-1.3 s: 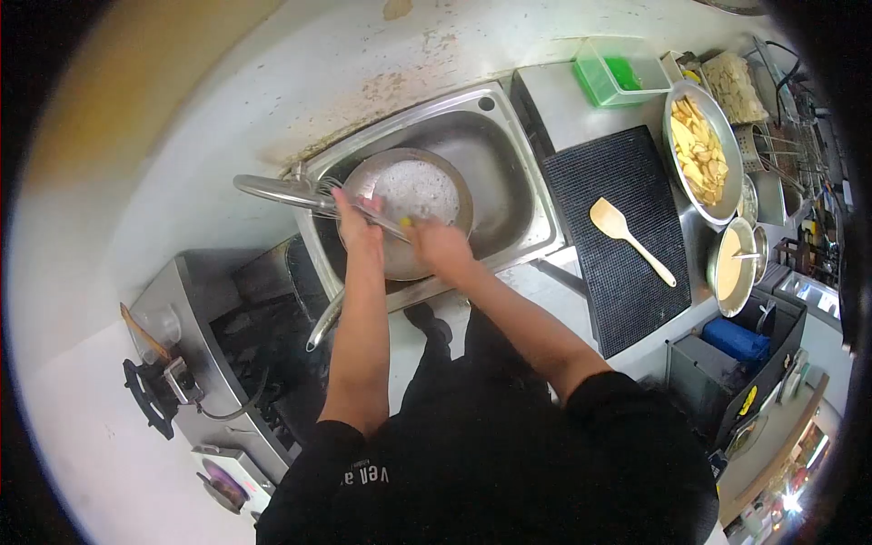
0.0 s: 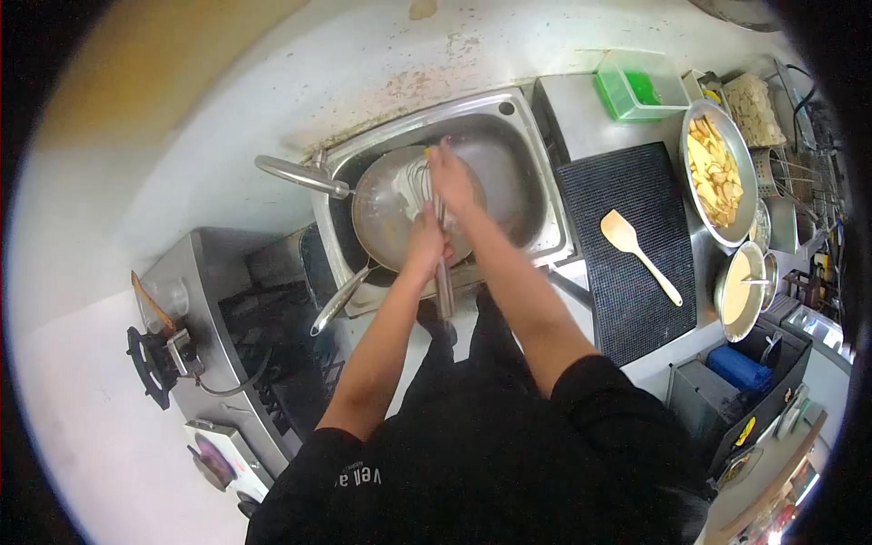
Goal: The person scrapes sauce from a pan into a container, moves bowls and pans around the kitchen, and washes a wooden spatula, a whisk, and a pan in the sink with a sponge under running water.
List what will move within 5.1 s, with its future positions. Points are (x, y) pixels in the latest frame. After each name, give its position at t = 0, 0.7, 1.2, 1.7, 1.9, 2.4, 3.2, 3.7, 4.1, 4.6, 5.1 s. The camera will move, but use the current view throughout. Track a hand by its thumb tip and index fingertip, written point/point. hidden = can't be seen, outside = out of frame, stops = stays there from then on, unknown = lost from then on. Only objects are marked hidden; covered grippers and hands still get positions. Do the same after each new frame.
metal balloon whisk: (437, 234) (409, 243) (402, 246) (417, 247) (420, 260) (417, 230) (437, 234) (366, 215) (366, 230) (384, 219) (400, 209)
yellow and green sponge: (431, 155) (434, 191) (439, 194) (422, 180) (415, 175) (428, 233) (464, 228) (501, 114) stops
left hand: (424, 203)/(441, 220) (424, 249)/(404, 242) (422, 243)/(399, 237) (402, 208)/(424, 241) (399, 222)/(430, 251) (356, 203)/(382, 192) (363, 180)/(360, 181) (358, 194)/(359, 201) (276, 232)/(285, 231) (333, 200)/(337, 207) (324, 189)/(320, 193)
right hand: (432, 155)/(449, 146) (435, 186)/(432, 193) (441, 174)/(423, 184) (428, 171)/(433, 168) (419, 155)/(402, 168) (415, 245)/(425, 223) (439, 226)/(441, 232) (443, 134)/(448, 119) (373, 201)/(396, 216) (334, 194)/(344, 202) (399, 195)/(423, 216)

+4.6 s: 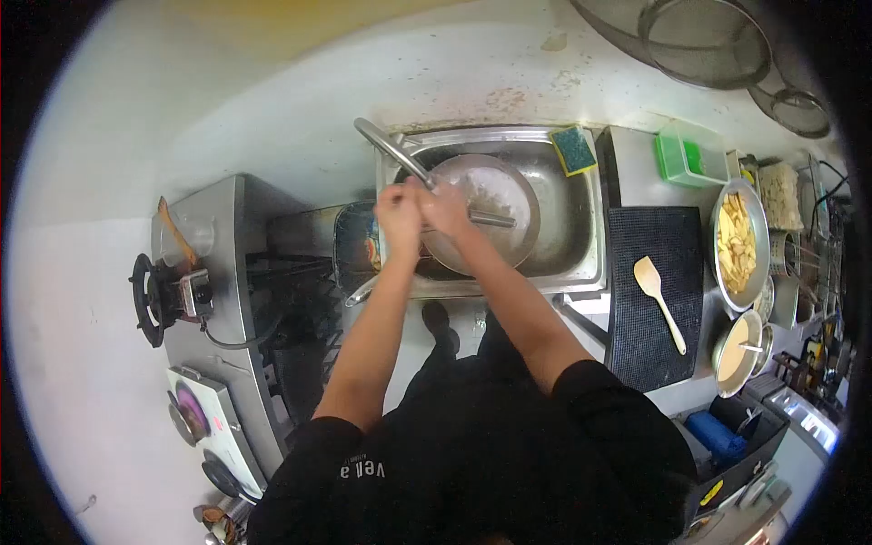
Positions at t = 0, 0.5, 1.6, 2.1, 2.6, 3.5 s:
metal balloon whisk: (452, 214) (468, 209) (500, 213) (508, 223) (541, 221) (676, 300)
left hand: (411, 182)/(412, 190) (409, 169)/(403, 172) (439, 177)/(446, 184) (439, 177)/(438, 184) (403, 172)/(420, 172) (416, 231)/(389, 232)
right hand: (420, 176)/(419, 188) (471, 196)/(483, 221) (510, 198)/(525, 220) (479, 190)/(485, 211) (494, 211)/(507, 196) (512, 210)/(512, 190)

